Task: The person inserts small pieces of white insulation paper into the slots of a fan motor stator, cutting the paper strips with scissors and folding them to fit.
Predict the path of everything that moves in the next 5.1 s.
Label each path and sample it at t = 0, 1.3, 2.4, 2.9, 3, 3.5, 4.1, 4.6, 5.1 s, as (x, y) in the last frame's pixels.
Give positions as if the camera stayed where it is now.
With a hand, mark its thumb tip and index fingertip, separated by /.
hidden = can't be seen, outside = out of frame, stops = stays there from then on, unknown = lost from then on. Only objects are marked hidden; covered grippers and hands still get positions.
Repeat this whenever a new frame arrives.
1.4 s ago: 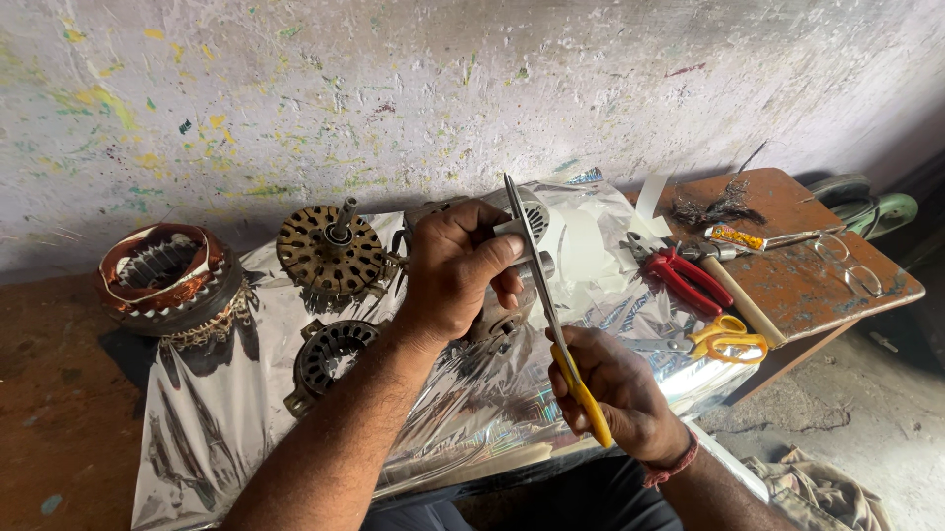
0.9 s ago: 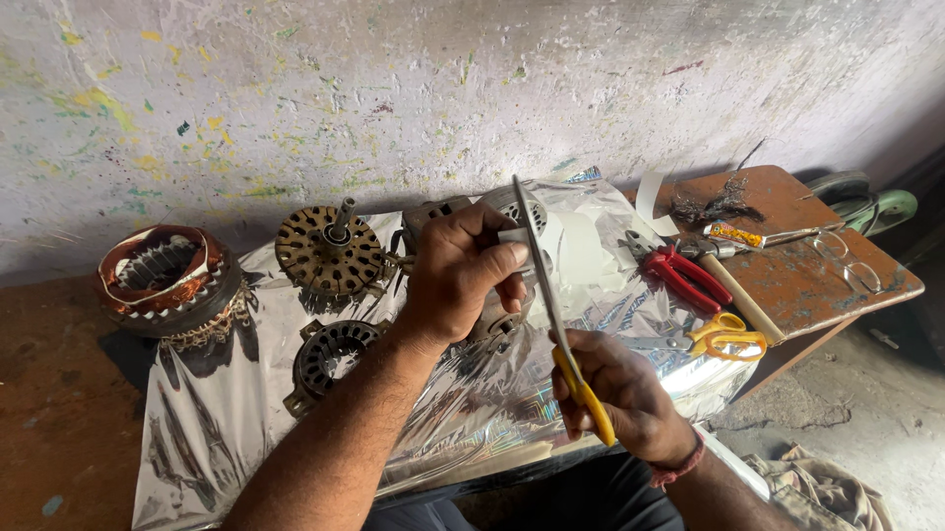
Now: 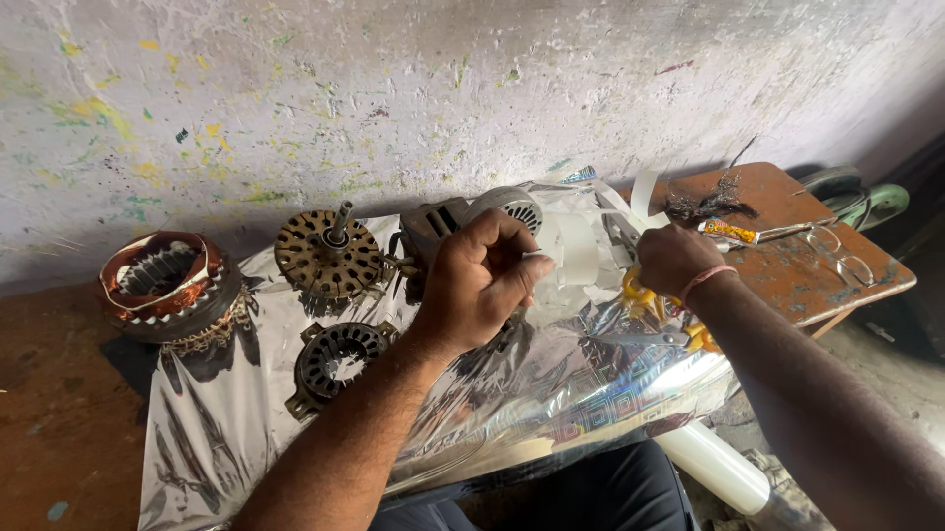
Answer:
small white insulation paper piece: (537, 261) (540, 262) (512, 256) hidden hidden hidden hidden hidden (523, 261)
left hand: (543, 265)/(530, 257) (471, 203)/(471, 197) (480, 211)/(487, 232) (481, 208)/(484, 235) (483, 212)/(495, 229) (481, 208)/(498, 217) (482, 207)/(502, 208) (479, 216)/(490, 222) (485, 217)/(492, 233)
right hand: (640, 278)/(650, 266) (531, 266)/(544, 254) (515, 256)/(524, 255) (514, 267)/(522, 266) (509, 264)/(524, 260) (505, 425)/(518, 378) (520, 425)/(525, 381) (514, 401)/(523, 364) (514, 271)/(539, 255)

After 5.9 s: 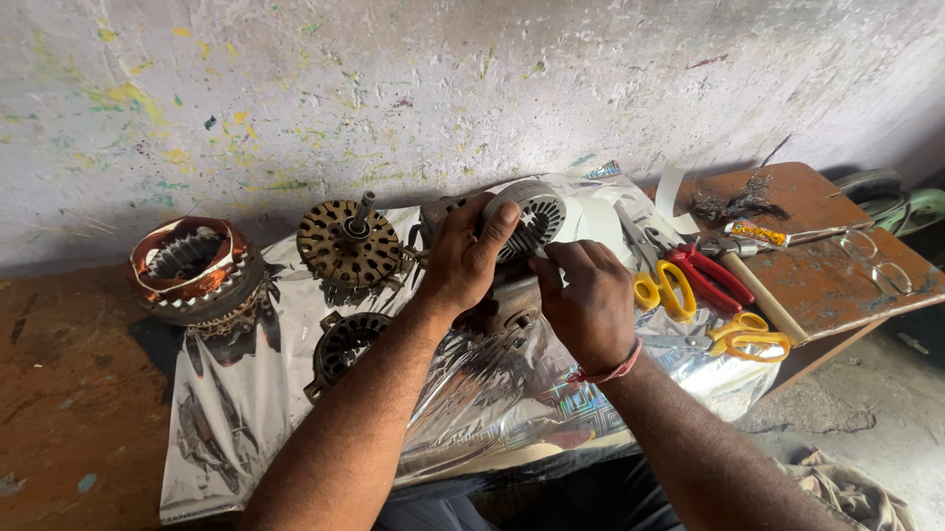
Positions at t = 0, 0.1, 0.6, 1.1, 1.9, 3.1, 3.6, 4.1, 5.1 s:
left hand: (509, 210)/(516, 230) (507, 208)/(512, 232) (508, 209)/(516, 224) (506, 209)/(510, 230) (514, 224)/(509, 190) (510, 222)/(515, 188) (509, 226)/(511, 182) (438, 199)/(433, 144) (440, 191)/(462, 180)
right hand: (536, 261)/(549, 257) (536, 267)/(552, 252) (549, 259)/(567, 255) (543, 254)/(562, 252) (538, 285)/(556, 249) (531, 301)/(544, 250) (538, 303)/(543, 253) (653, 273)/(664, 254) (558, 280)/(593, 209)

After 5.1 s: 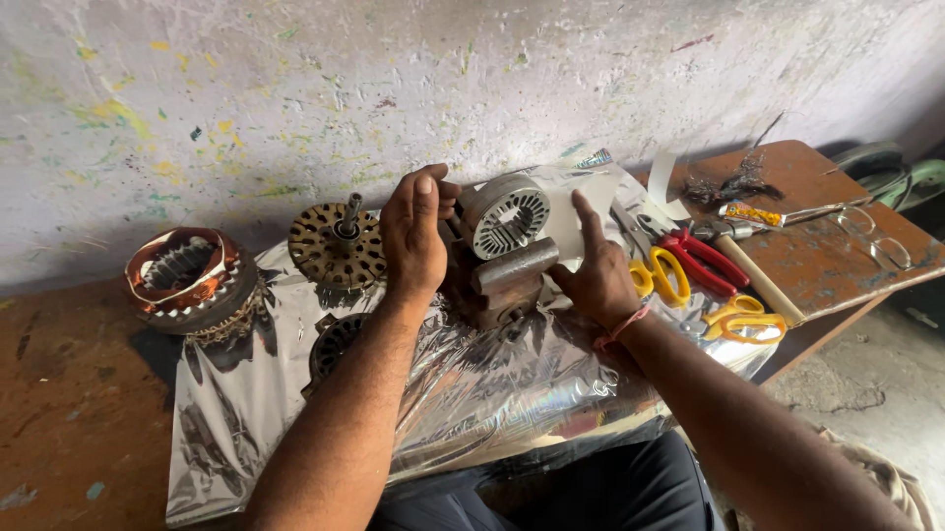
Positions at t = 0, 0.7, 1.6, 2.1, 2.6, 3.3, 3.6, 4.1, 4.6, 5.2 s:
small yellow-handled scissors: (713, 324) (713, 324) (713, 324) (713, 324) (713, 324) (713, 324) (713, 324) (713, 324) (713, 324) (796, 328)
coiled white insulation paper strip: (574, 214) (549, 189) (548, 202) stops
small white insulation paper piece: hidden hidden (605, 260) (581, 297) (576, 301) (583, 308) (584, 306) (586, 305) (588, 305) (585, 322)
left hand: (420, 182)/(444, 170) (428, 177)/(454, 176) (421, 180)/(448, 179) (413, 194)/(424, 181) (579, 319)/(568, 294) (575, 317)/(570, 299) (571, 317)/(568, 305) (571, 322)/(575, 314) (571, 321)/(572, 323) (597, 335)/(576, 322)
right hand: (549, 266)/(580, 192) (568, 214)/(554, 170) (601, 252)/(608, 231) (590, 302)/(585, 295) (591, 304)/(593, 296) (594, 316)/(594, 308) (595, 319)/(594, 311) (598, 322)/(596, 314) (605, 332)/(605, 319) (647, 332)/(634, 311)

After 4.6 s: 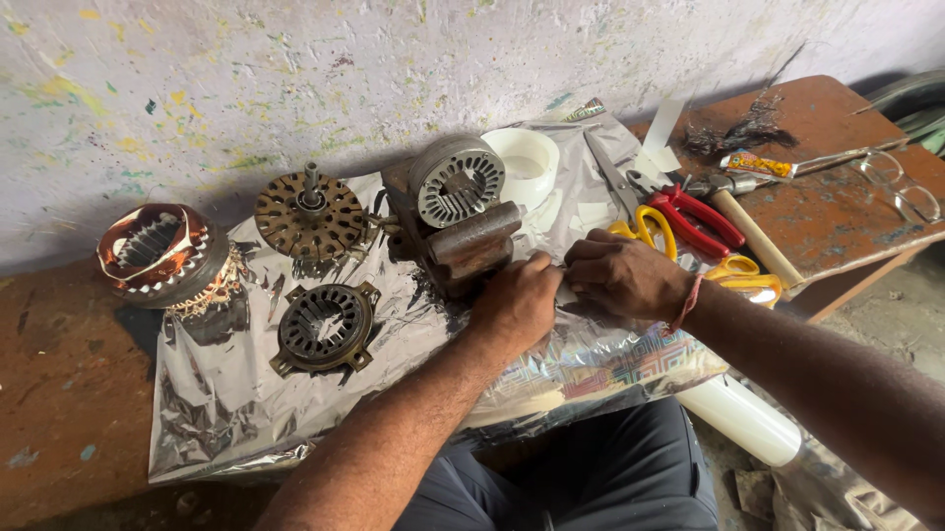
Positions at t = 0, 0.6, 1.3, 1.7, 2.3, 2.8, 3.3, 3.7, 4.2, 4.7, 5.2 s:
small yellow-handled scissors: (715, 285) (726, 287) (702, 296) (693, 298) (685, 309) (690, 317) (684, 290) stops
left hand: (546, 288)/(548, 290) (572, 303)/(552, 289) (581, 302)/(554, 293) (579, 302)/(555, 293) (577, 308)/(554, 297) (582, 295)/(557, 295) (553, 295)/(554, 248) (546, 307)/(565, 237) (544, 314)/(553, 249) (549, 303)/(551, 257) (548, 303)/(559, 252)
right hand: (578, 300)/(577, 287) (623, 299)/(610, 278) (584, 272)/(598, 269) (579, 264)/(595, 263) (578, 280)/(594, 274) (597, 252)/(607, 254) (585, 303)/(589, 291) (577, 299)/(571, 284) (580, 306)/(588, 297) (594, 300)/(592, 292) (583, 315)/(590, 301)

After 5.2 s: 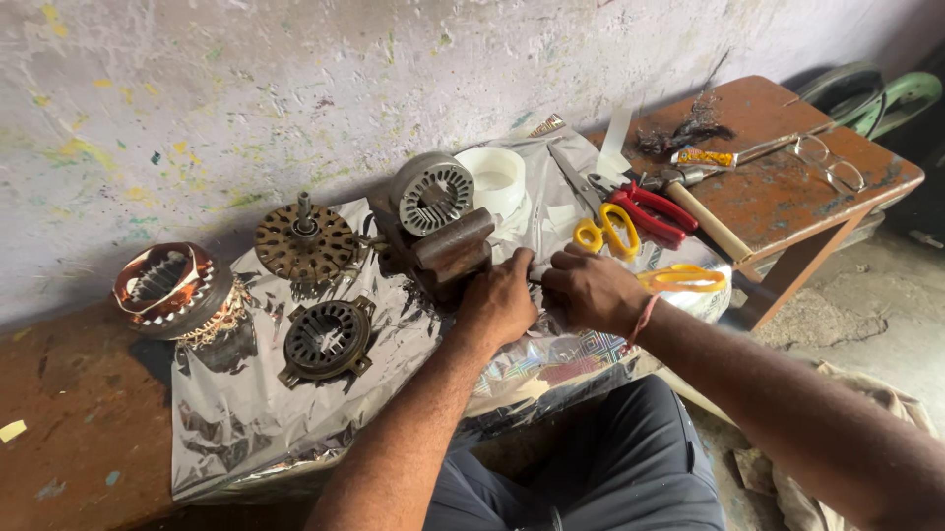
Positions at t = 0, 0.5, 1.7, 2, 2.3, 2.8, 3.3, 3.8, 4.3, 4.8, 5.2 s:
small yellow-handled scissors: (644, 279) (644, 279) (644, 279) (644, 279) (644, 279) (644, 279) (644, 279) (644, 279) (644, 279) (661, 272) (645, 260)
small white insulation paper piece: (537, 271) (546, 280) (419, 205) (417, 205) (422, 211) (423, 210) (419, 201) (517, 261) (552, 218) (526, 267) (528, 271)
left hand: (520, 299)/(526, 252) (530, 277)/(532, 246) (372, 224)/(378, 216) (372, 223)/(383, 222) (372, 225)/(383, 225) (373, 225)/(384, 225) (368, 225)/(376, 222) (531, 282)/(520, 247) (551, 224)/(547, 213) (524, 277)/(530, 264) (531, 281)/(529, 262)
right hand: (551, 305)/(555, 291) (559, 312)/(553, 295) (438, 234)/(417, 213) (437, 232)/(418, 210) (451, 222)/(430, 190) (439, 229)/(422, 193) (439, 211)/(431, 213) (528, 269)/(534, 260) (467, 379)/(462, 358) (584, 295)/(580, 264) (567, 267)/(569, 250)

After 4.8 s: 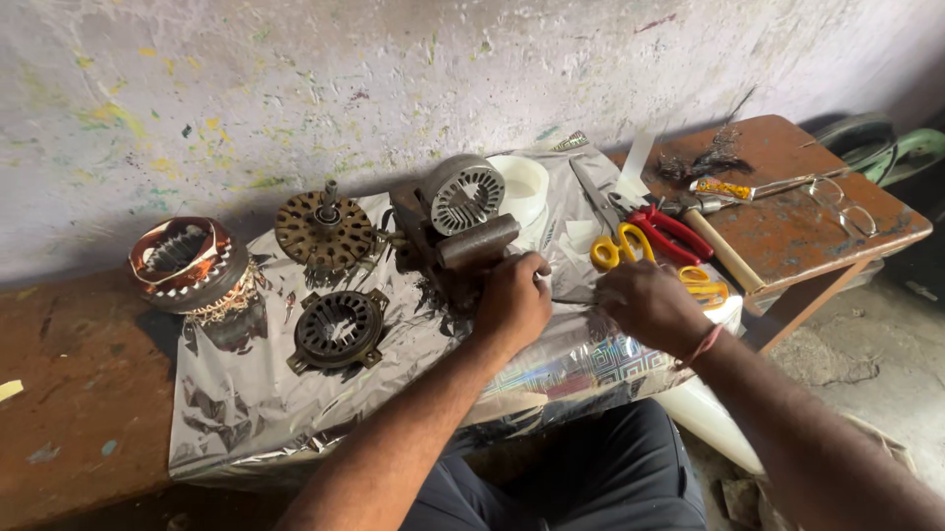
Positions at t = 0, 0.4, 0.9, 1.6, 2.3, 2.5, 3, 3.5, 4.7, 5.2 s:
small yellow-handled scissors: (676, 294) (660, 280) (643, 278) (643, 273) (645, 272) (671, 275) (678, 273) (669, 296) (652, 305) (652, 308)
small white insulation paper piece: (542, 277) (543, 282) (544, 288) (552, 285) (557, 298) (557, 299) (557, 302) (559, 304) (548, 297) (553, 285)
left hand: (539, 288)/(546, 275) (545, 292)/(545, 273) (535, 297)/(539, 282) (534, 301)/(541, 299) (549, 312)/(542, 311) (539, 312)/(544, 307) (569, 318)/(540, 303) (564, 319)/(544, 310) (574, 337)/(543, 299) (536, 314)/(554, 258)
right hand: (599, 310)/(598, 279) (584, 281)/(588, 264) (557, 298)/(555, 291) (564, 298)/(561, 293) (571, 322)/(571, 302) (587, 263)/(585, 264) (577, 260)/(569, 252) (568, 286)/(577, 284) (565, 302)/(574, 293) (561, 313)/(554, 297)

